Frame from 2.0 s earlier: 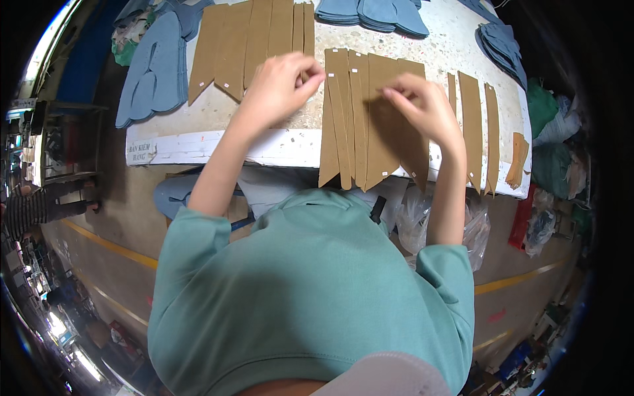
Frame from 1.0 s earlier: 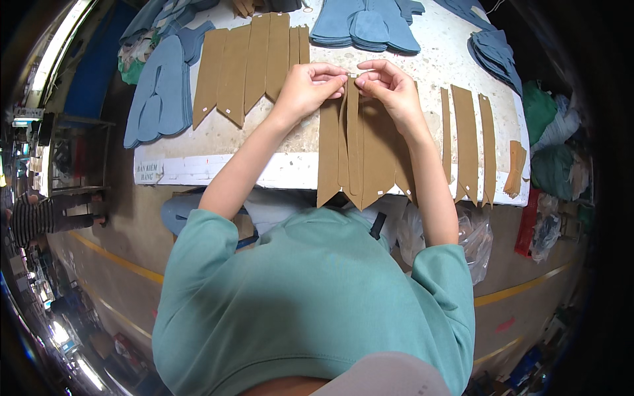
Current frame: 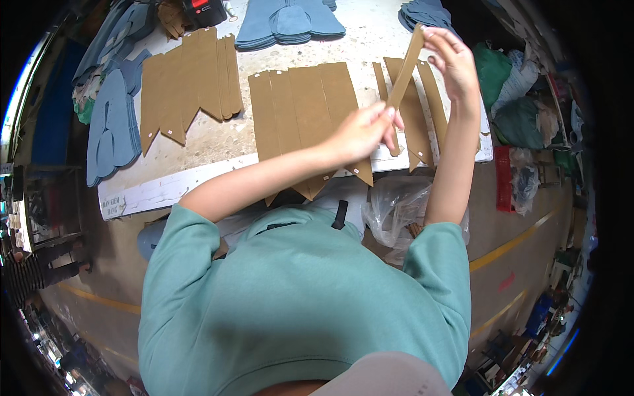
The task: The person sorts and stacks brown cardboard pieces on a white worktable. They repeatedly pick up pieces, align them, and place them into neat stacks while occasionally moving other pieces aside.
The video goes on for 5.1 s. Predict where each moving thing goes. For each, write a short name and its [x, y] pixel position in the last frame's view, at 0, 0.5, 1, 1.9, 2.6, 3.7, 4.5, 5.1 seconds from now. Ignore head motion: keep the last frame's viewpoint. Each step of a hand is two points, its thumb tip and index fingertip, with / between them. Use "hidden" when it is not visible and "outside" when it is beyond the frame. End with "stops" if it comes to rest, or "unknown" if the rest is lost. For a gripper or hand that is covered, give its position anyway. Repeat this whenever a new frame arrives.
narrow brown strip: [404, 77] [388, 106] stops
wide pointed brown piece: [342, 104] [342, 104] [342, 104] [325, 116] [305, 120] [410, 108] stops
wide pointed brown piece: [314, 117] [314, 117] [314, 117] [298, 116] [305, 140] hidden hidden hidden
left hand: [393, 109]/[399, 128] [402, 164]/[406, 174] [348, 203]/[357, 201] [295, 154]/[294, 129] [295, 156]/[293, 128] [289, 158]/[296, 145] [287, 157]/[295, 147] [260, 201]/[266, 201]
right hand: [423, 35]/[418, 31] [379, 63]/[380, 57] [384, 129]/[396, 108] [345, 126]/[347, 98] [329, 138]/[321, 105] [422, 118]/[416, 97] [418, 123]/[424, 100] [388, 150]/[392, 125]

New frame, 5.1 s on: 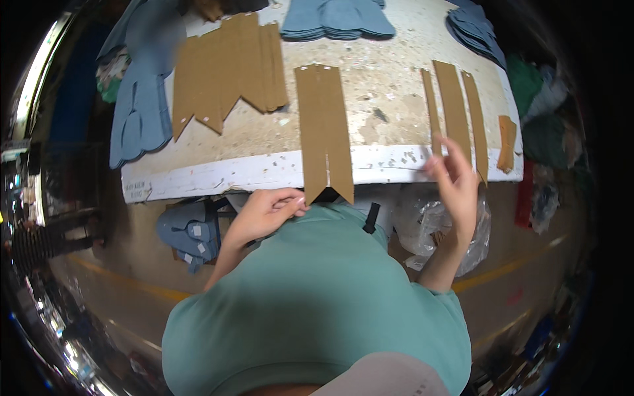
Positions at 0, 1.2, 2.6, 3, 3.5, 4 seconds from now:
medium pointed brown strip: [337, 132] [311, 148] [475, 123] [473, 112] [475, 117] [477, 125]
medium pointed brown strip: [313, 132] [304, 158] hidden hidden hidden hidden
left hand: [297, 198]/[302, 199] [303, 171]/[303, 149] [333, 171]/[338, 162] [336, 175]/[343, 165] [207, 119]/[206, 109] [235, 99]/[230, 94]
right hand: [429, 161]/[435, 136] [325, 170]/[323, 139] [482, 131]/[480, 116] [471, 140]/[482, 121] [460, 95]/[463, 77] [257, 99]/[256, 89]

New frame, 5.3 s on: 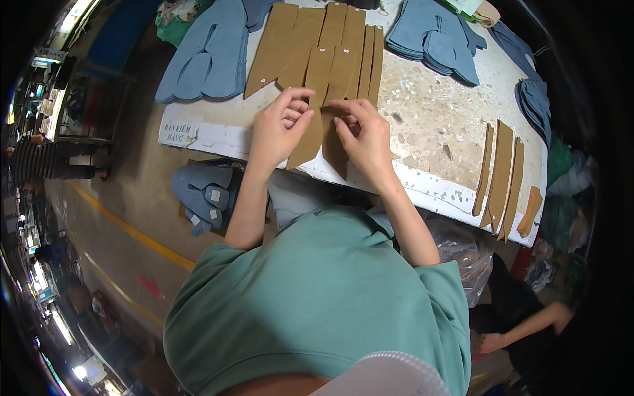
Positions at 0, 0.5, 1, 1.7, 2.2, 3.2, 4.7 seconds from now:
medium pointed brown strip: [340, 104] [456, 136] [422, 130] [409, 137] [416, 137] stops
medium pointed brown strip: [314, 99] [391, 104] [390, 124] stops
wide pointed brown piece: [300, 48] [300, 48] [300, 48] [300, 48] [302, 43] [313, 116] [451, 146]
wide pointed brown piece: [270, 48] [270, 48] [270, 48] [270, 48] [273, 39] [270, 96] [446, 140]
left hand: [310, 114]/[310, 103] [377, 95]/[387, 69] [379, 145]/[382, 123] [344, 115]/[342, 100] [263, 67]/[252, 62] [257, 118]/[248, 95] [412, 168]/[419, 136]
right hand: [341, 120]/[335, 102] [461, 121]/[457, 99] [422, 152]/[425, 131] [411, 138]/[412, 124] [288, 90]/[290, 77] [334, 120]/[341, 85] [456, 173]/[459, 153]

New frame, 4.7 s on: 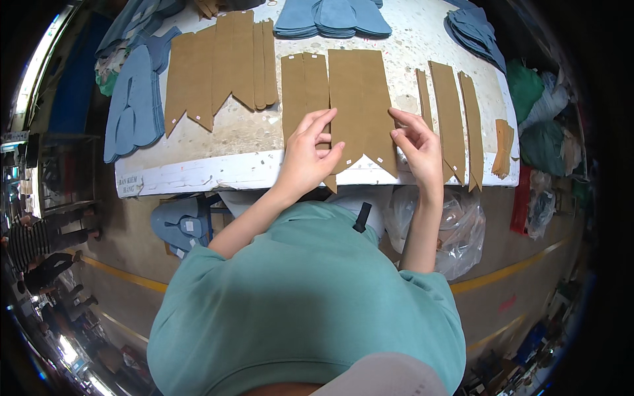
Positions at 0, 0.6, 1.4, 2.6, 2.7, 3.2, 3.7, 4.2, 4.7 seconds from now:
wide pointed brown piece: [375, 109] [379, 118] [374, 90] stops
wide pointed brown piece: [346, 107] [346, 125] stops
narrow brown strip: [270, 61] [270, 61] [270, 61] [270, 61] [270, 61] [319, 145] [315, 123] [313, 120] [443, 70]
narrow brown strip: [260, 64] [260, 64] [260, 64] [260, 64] [260, 64] [305, 145] [303, 123] hidden hidden
left hand: [340, 146]/[337, 112] [337, 153]/[331, 128] [250, 100]/[249, 88] [297, 159]/[297, 150] [291, 109]/[289, 105] [304, 99]/[299, 86] [303, 74]/[303, 67] [313, 60]/[317, 62] [422, 105]/[424, 123]
right hand: [395, 135]/[393, 112] [400, 144]/[396, 121] [319, 96]/[316, 89] [332, 156]/[335, 150] [333, 115]/[335, 110] [317, 100]/[316, 86] [319, 72]/[318, 64] [320, 70]/[318, 62] [474, 35]/[469, 26]

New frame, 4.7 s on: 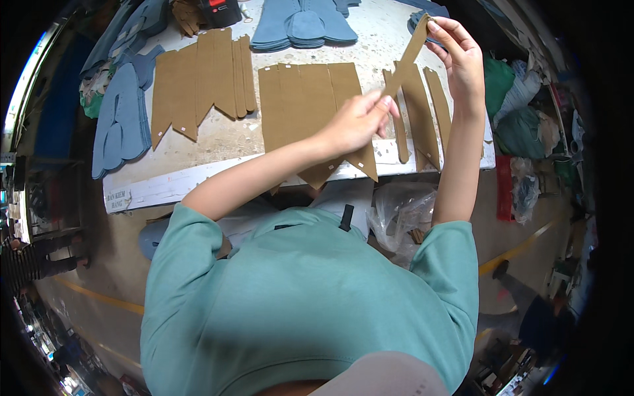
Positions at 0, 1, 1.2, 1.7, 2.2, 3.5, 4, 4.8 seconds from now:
wide pointed brown piece: [349, 94] [349, 94] [349, 94] [352, 116] [323, 112] [394, 96] [445, 111] [417, 110]
wide pointed brown piece: [318, 111] [318, 111] [318, 111] [318, 111] [308, 143] hidden hidden hidden
narrow brown strip: [404, 64] [396, 112] stops
left hand: [389, 99]/[393, 116] [319, 110]/[317, 107] [290, 112]/[287, 94] [308, 154]/[302, 125] [304, 149]/[300, 124] [309, 149]/[316, 138] [309, 151]/[315, 141] [287, 146]/[296, 139]
right hand: [431, 29]/[427, 22] [398, 140]/[409, 118] [395, 140]/[407, 118] [358, 131]/[365, 106] [334, 131]/[333, 104] [407, 109]/[395, 86] [454, 124]/[451, 105] [428, 123]/[426, 103]

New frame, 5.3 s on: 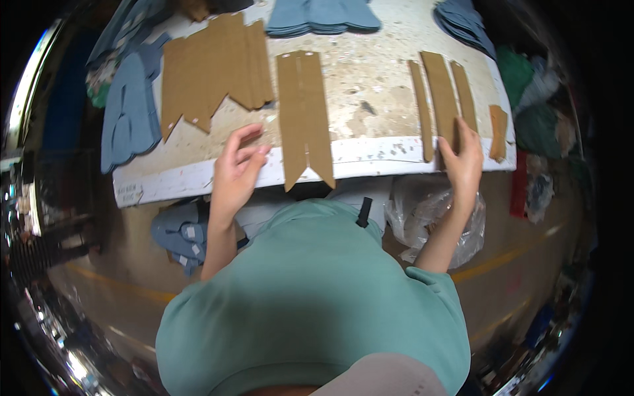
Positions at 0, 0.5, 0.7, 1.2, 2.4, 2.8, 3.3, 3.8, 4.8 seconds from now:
medium pointed brown strip: [315, 119] [315, 119] [316, 117] [291, 129] [470, 110] stops
medium pointed brown strip: [291, 121] [290, 119] [291, 112] [286, 138] hidden hidden hidden hidden hidden
left hand: [263, 148]/[258, 127] [287, 140]/[280, 115] [296, 146]/[292, 127] [287, 155]/[289, 139] [321, 164]/[329, 153] [318, 166]/[327, 152] [247, 130]/[255, 114] [215, 102]/[210, 96] [165, 88]/[157, 79]
right hand: [443, 139]/[460, 117] [331, 126]/[338, 91] [331, 136]/[329, 107] [308, 149]/[304, 115] [475, 120]/[474, 107] [473, 128]/[477, 114] [471, 140]/[485, 127] [263, 81]/[263, 77] [201, 118]/[202, 107]

